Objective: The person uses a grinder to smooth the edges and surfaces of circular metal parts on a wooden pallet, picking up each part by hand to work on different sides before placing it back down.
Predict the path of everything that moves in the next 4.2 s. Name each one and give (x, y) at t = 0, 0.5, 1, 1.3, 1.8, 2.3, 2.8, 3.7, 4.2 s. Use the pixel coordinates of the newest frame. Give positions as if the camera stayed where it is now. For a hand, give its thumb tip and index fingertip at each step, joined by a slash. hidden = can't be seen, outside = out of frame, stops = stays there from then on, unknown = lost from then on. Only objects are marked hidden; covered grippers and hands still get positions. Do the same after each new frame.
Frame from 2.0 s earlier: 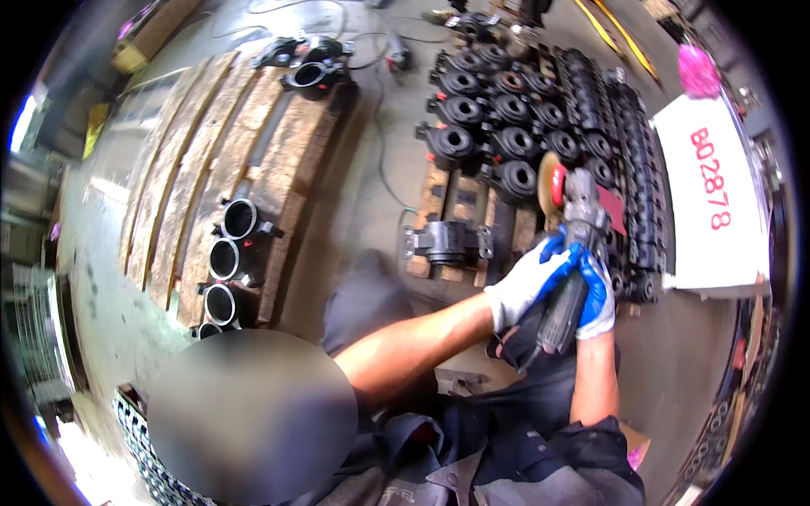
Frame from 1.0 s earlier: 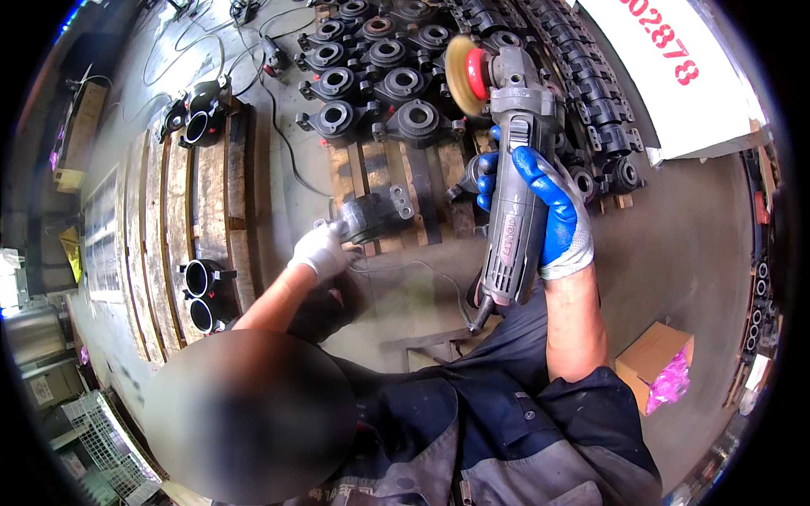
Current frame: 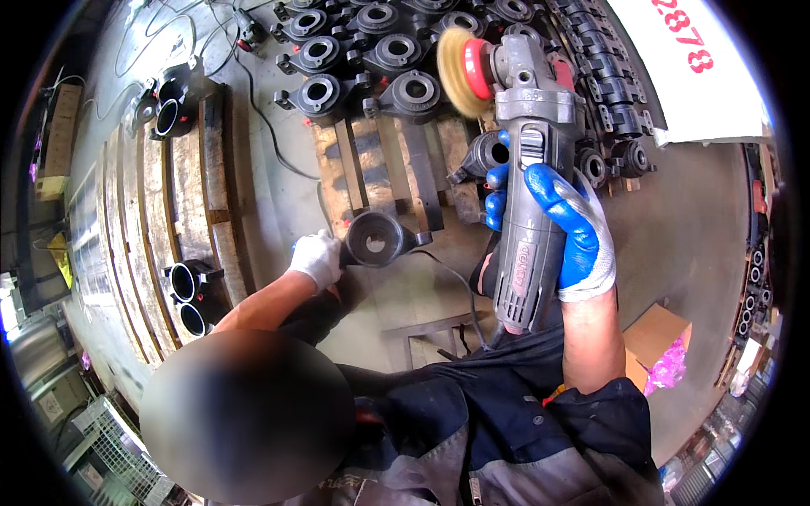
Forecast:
angle grinder with wire brush: (532, 171) (520, 170) (501, 158) (523, 160) (529, 134) (513, 170) (582, 167) (659, 210) (670, 206)
black round metal housing with flanges: (377, 239) (377, 237) (217, 230) (165, 244) (170, 230) (172, 236) (184, 242) stops
red sandpaper sheet: (562, 73) (562, 73) (562, 73) (562, 73) (562, 73) (562, 73) (562, 73) (562, 73) (536, 78)
left hand: (336, 270)/(330, 251) (336, 257)/(331, 256) (227, 256)/(225, 263) (188, 231)/(190, 245) (204, 232)/(206, 238) (198, 227)/(201, 241) (203, 230)/(217, 245) (459, 160)/(447, 161) (502, 79)/(506, 83)
right hand: (544, 177)/(515, 151) (526, 166)/(499, 141) (505, 164)/(488, 144) (534, 164)/(516, 148) (526, 138)/(510, 128) (521, 164)/(497, 150) (597, 155)/(564, 129) (684, 210)/(652, 166) (686, 214)/(655, 170)

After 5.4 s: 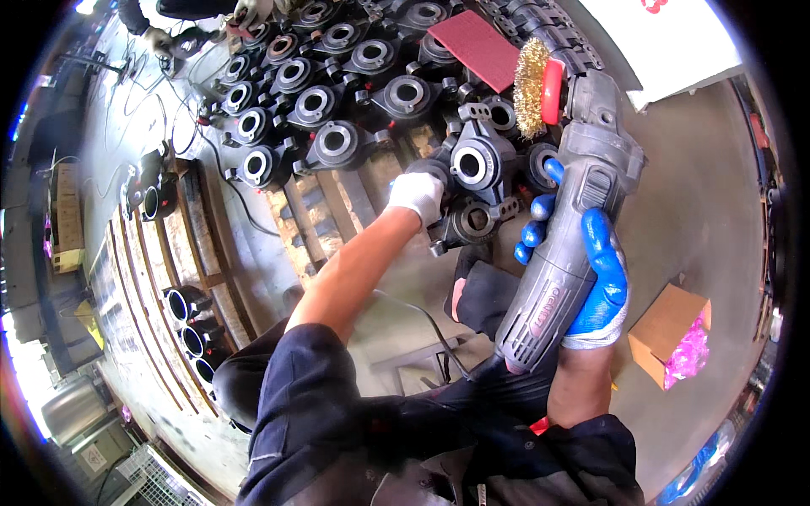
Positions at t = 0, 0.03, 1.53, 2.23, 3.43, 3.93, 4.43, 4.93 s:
angle grinder with wire brush: (576, 215) (575, 214) (359, 278) (320, 283) (327, 256) (362, 273) (353, 270) (334, 281)
black round metal housing with flanges: (428, 178) (427, 178) (304, 241) stops
left hand: (432, 200)/(429, 194) (428, 203)/(425, 196) (325, 311)/(355, 258) (300, 281)/(324, 269) (297, 254)/(330, 236) (352, 269)/(376, 272) (344, 264)/(368, 264) (328, 274)/(351, 271)
right hand: (601, 217)/(556, 171) (598, 217)/(554, 171) (368, 297)/(362, 253) (320, 317)/(310, 271) (325, 280)/(320, 234) (356, 281)/(353, 262) (341, 275)/(344, 262) (315, 288)/(321, 277)

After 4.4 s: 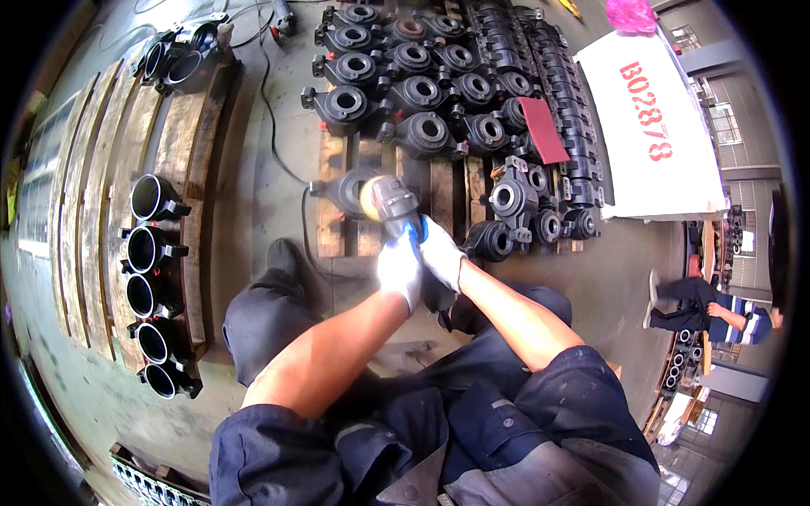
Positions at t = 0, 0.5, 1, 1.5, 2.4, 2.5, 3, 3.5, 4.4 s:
angle grinder with wire brush: (409, 234) (391, 236) (417, 230) (402, 240) (413, 245) (409, 236) (405, 246) (453, 231) (501, 222)
left hand: (411, 224)/(414, 237) (391, 227)/(396, 236) (416, 224)/(418, 243) (405, 234)/(409, 250) (415, 241)/(416, 255) (413, 231)/(412, 245) (409, 244)/(412, 259) (453, 221)/(456, 234) (483, 218)/(490, 216)
right hand: (402, 233)/(401, 225) (382, 233)/(380, 228) (410, 230)/(404, 225) (398, 245)/(395, 234) (405, 247)/(402, 238) (404, 234)/(400, 227) (402, 251)/(400, 239) (450, 239)/(445, 217) (493, 242)/(490, 210)

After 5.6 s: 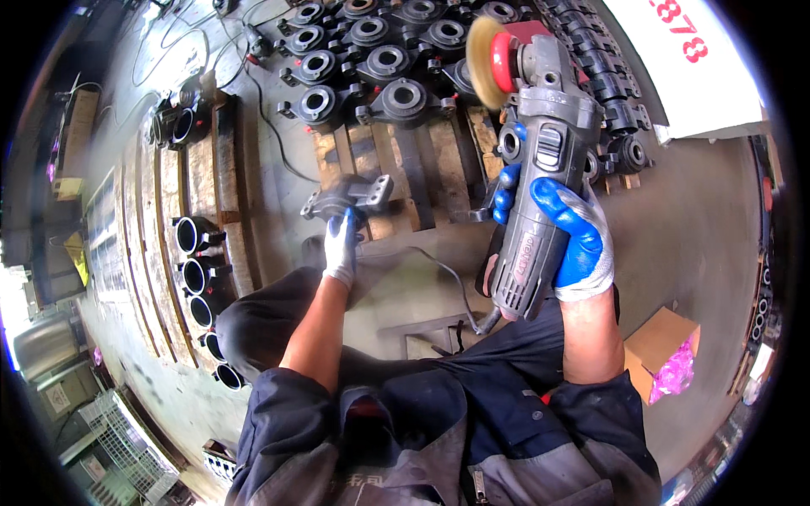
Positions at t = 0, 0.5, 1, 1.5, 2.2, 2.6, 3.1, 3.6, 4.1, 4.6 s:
angle grinder with wire brush: (544, 171) (530, 173) (526, 174) (523, 176) (534, 169) (523, 170) (519, 181) (452, 206) (424, 200) (421, 202)
black round metal housing with flanges: (346, 200) (362, 225) (365, 222) (363, 226) (351, 197) (357, 196) (350, 197) stops
left hand: (353, 214)/(354, 210) (337, 227)/(357, 212) (340, 228)/(356, 219) (378, 194)/(384, 195) (357, 219)/(341, 182) (344, 219)/(364, 172) (358, 243)/(357, 183) (416, 216)/(439, 200) (397, 176)/(428, 189) (413, 189)/(422, 181)
right hand: (546, 190)/(525, 154) (528, 196)/(510, 159) (522, 196)/(505, 158) (522, 197)/(504, 159) (533, 197)/(510, 157) (519, 196)/(501, 163) (514, 210)/(498, 165) (447, 231)/(434, 199) (419, 204)/(410, 183) (407, 204)/(401, 180)

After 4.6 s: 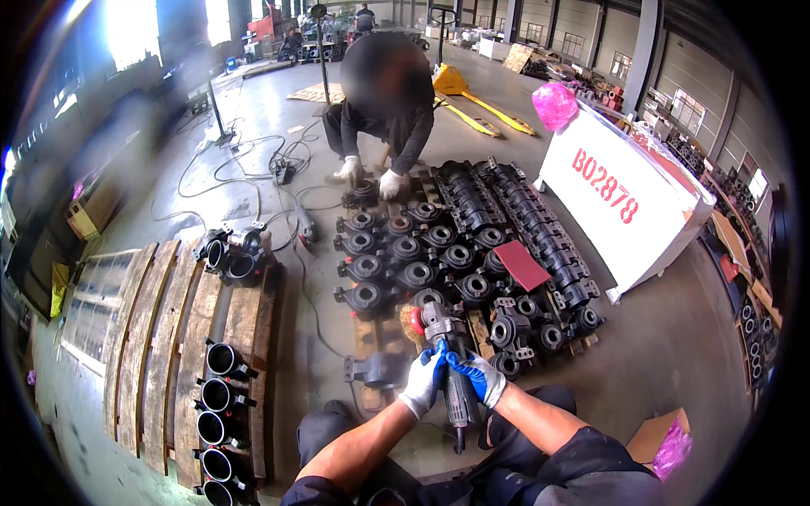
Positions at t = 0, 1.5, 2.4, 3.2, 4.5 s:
angle grinder with wire brush: (453, 361) (469, 360) (454, 401) (455, 400) (451, 389)
left hand: (448, 353)/(450, 351) (454, 340)/(472, 349) (459, 398)/(461, 409) (459, 394)/(464, 404) (456, 385)/(460, 400)
right hand: (451, 357)/(442, 347) (465, 363)/(458, 352) (449, 413)/(445, 399) (452, 403)/(448, 397) (445, 398)/(441, 395)

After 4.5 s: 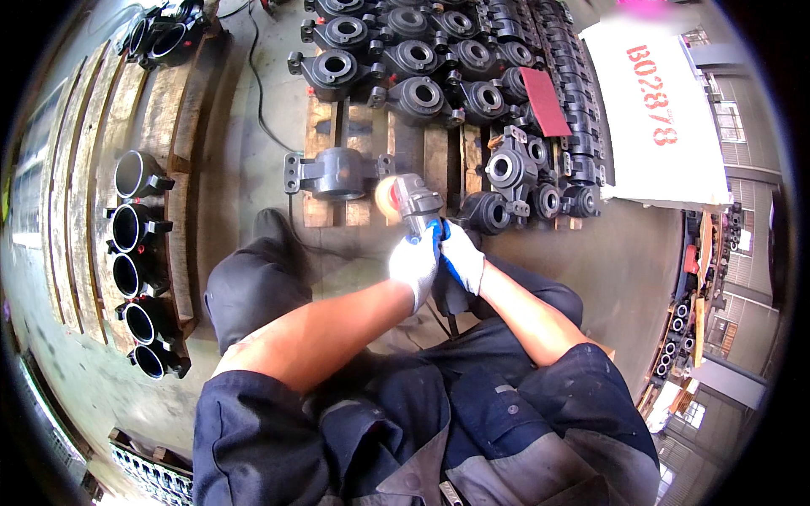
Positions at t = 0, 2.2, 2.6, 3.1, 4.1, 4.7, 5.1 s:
angle grinder with wire brush: (427, 228) (391, 241) (427, 235) (438, 217) (431, 198) (535, 177) (524, 196)
black round metal housing with flanges: (339, 173) (339, 173) (339, 173) (339, 173) (339, 173) (350, 182) (372, 188)
left hand: (435, 225)/(432, 243) (398, 240)/(404, 250) (434, 239)/(432, 246) (441, 215)/(446, 226) (439, 200)/(437, 209) (369, 197)/(361, 166) (453, 169)/(473, 183)
right hand: (417, 240)/(411, 232) (388, 266)/(378, 238) (428, 262)/(414, 233) (429, 218)/(417, 213) (429, 193)/(417, 189) (534, 179)/(519, 163) (520, 207)/(503, 181)

